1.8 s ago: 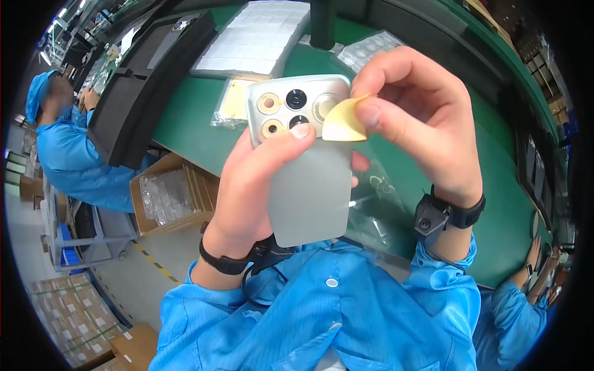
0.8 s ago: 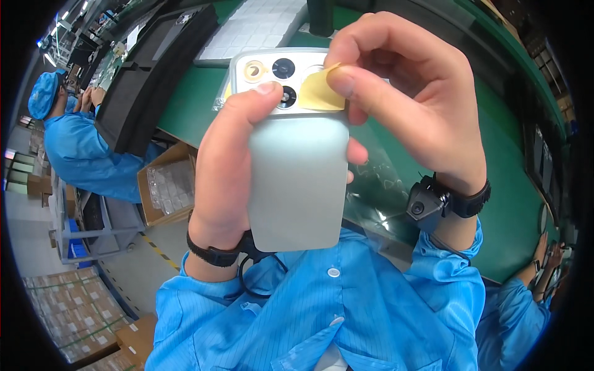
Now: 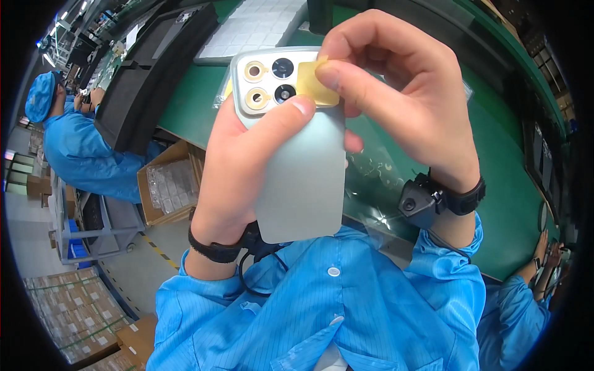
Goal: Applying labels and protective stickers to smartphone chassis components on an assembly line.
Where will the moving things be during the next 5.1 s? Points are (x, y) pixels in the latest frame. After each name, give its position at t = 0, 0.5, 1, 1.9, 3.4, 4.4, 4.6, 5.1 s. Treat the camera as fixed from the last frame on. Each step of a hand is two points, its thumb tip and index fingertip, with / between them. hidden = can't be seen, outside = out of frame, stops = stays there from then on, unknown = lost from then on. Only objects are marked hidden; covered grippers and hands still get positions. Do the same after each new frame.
silver phone back cover: (295, 148) (296, 140) (299, 132) (294, 119) (303, 101) (140, 22) (176, 19) hidden
yellow protective sticker: (315, 83) (309, 79) (310, 68) (309, 76) (306, 53) hidden hidden hidden
left hand: (307, 87)/(325, 76) (314, 99)/(319, 69) (305, 93)/(319, 71) (254, 63)/(308, 68) (276, 51)/(300, 55) (157, 8)/(145, 15) (188, 11)/(171, 12) (165, 14)/(161, 19)
right hand: (336, 72)/(334, 67) (319, 79)/(316, 69) (324, 65)/(324, 53) (311, 93)/(301, 64) (324, 51)/(308, 25) (465, 191)/(460, 191) (469, 199)/(467, 196) (455, 194)/(455, 191)

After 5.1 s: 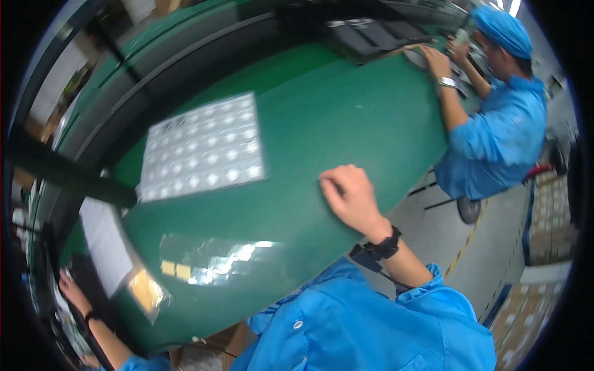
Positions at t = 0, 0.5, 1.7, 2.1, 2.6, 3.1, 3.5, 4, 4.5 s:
clear plastic parts tray: (202, 148) (202, 148) (202, 148) (202, 148) (198, 153) (210, 163) (231, 167) (244, 155) (234, 163)
left hand: (62, 271)/(63, 274) (66, 272)/(63, 271) (63, 286)/(58, 284) (216, 284)/(194, 263) (198, 265)/(187, 251) (176, 292)/(164, 259) (226, 223)/(210, 200) (230, 210)/(220, 191) (200, 242)/(192, 221)
right hand: (327, 182)/(325, 181) outside outside (237, 256)/(223, 249) (207, 148)/(205, 135) (256, 191)/(232, 170) (233, 155)/(229, 142) (209, 143)/(212, 140) (224, 139)/(216, 126)

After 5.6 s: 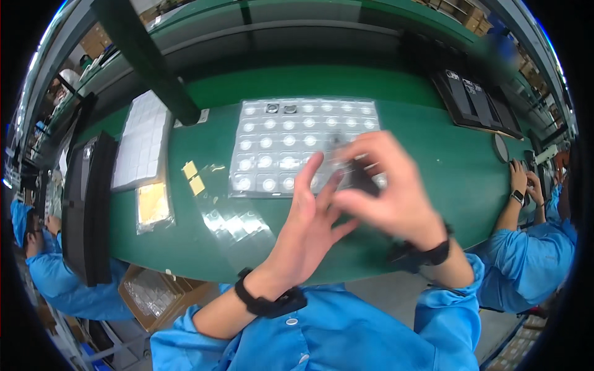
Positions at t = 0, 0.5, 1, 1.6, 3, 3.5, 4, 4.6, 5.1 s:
silver phone back cover: (357, 172) (245, 236) (223, 232) (228, 239) (238, 238) (234, 250) (202, 227) (186, 270) (189, 256)
small black camera insert: (290, 109) (302, 103) (249, 158) (239, 193) (225, 199) (222, 203) hidden hidden hidden
left hand: (307, 187)/(329, 166) (235, 218)/(254, 207) (212, 211)/(227, 195) (229, 204)/(240, 186) (221, 204)/(238, 180) (195, 217)/(224, 190) (236, 213)/(191, 185) (170, 244)/(186, 225) (178, 232)/(196, 217)
right hand: (341, 187)/(350, 159) (298, 110)/(301, 105) (253, 155)/(244, 144) (245, 201)/(224, 187) (239, 192)/(234, 170) (233, 205)/(226, 194) (223, 212)/(219, 201) (194, 175)/(195, 158) (209, 169)/(202, 160)

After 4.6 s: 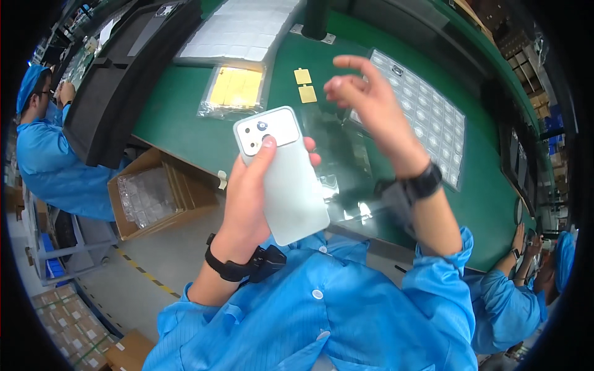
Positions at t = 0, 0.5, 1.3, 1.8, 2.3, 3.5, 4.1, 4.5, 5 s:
silver phone back cover: (282, 176) (276, 165) (299, 143) (296, 141) (332, 143) (336, 144) (337, 157) stops
yellow protective sticker: (307, 94) (307, 94) (307, 93) (316, 97) (385, 91) (372, 95) (369, 105) (366, 105) (364, 112)
left hand: (272, 136)/(293, 126) (263, 132)/(288, 125) (282, 109)/(303, 104) (282, 105)/(301, 98) (338, 100)/(352, 93) (352, 113)/(356, 95) (346, 121)/(343, 99) (347, 124)/(339, 97) (348, 126)/(354, 108)
right hand: (335, 81)/(331, 67) (316, 88)/(310, 76) (315, 91)/(318, 90) (323, 96)/(325, 99) (381, 87)/(379, 71) (371, 93)/(371, 62) (365, 93)/(370, 83) (362, 92)/(369, 80) (347, 86)/(342, 104)

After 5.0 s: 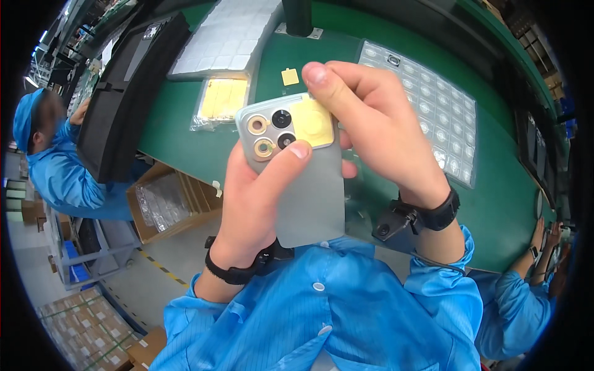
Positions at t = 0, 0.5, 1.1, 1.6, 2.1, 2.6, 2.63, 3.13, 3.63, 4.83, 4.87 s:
silver phone back cover: (299, 172) (297, 159) (287, 166) (143, 143) (124, 72) (119, 55) (125, 47) hidden hidden hidden hidden
yellow protective sticker: (313, 122) (302, 106) (303, 119) (131, 104) (125, 42) (129, 34) (136, 27) hidden hidden hidden hidden
left hand: (302, 139)/(320, 114) (265, 112)/(295, 99) (271, 125)/(293, 115) (123, 121)/(147, 90) (112, 61)/(120, 53) (123, 34)/(127, 30) (129, 28)/(133, 24) (146, 46)/(146, 43) (141, 56)/(143, 43) (227, 161)/(231, 150) (228, 161)/(232, 149)
right hand: (298, 94)/(303, 112) (306, 126)/(295, 81) (304, 128)/(293, 96) unknown

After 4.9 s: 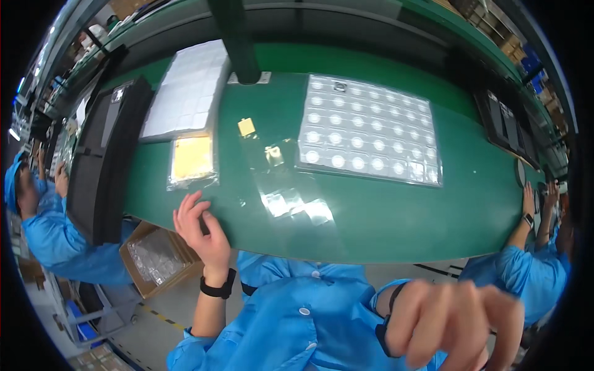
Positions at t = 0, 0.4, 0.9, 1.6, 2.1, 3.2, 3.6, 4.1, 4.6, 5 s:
silver phone back cover: hidden hidden hidden hidden hidden (522, 189) (522, 189) (523, 186) (486, 158) (278, 204)
left hand: (204, 215)/(206, 203) (218, 207)/(222, 195) (263, 180)/(267, 168) (292, 182)/(295, 174) (289, 182)/(294, 175) (264, 179)/(269, 176) (264, 179)/(267, 177) (254, 174)/(253, 171) (376, 169)/(369, 143) (261, 178)/(285, 164)
right hand: outside (339, 165)/(333, 159) (330, 163)/(326, 159) (369, 141)/(362, 138) (367, 141)/(360, 140) (350, 149)/(344, 143) (492, 162)/(502, 160) (498, 173)/(508, 174) (428, 164)/(450, 132) (316, 145)/(309, 131)

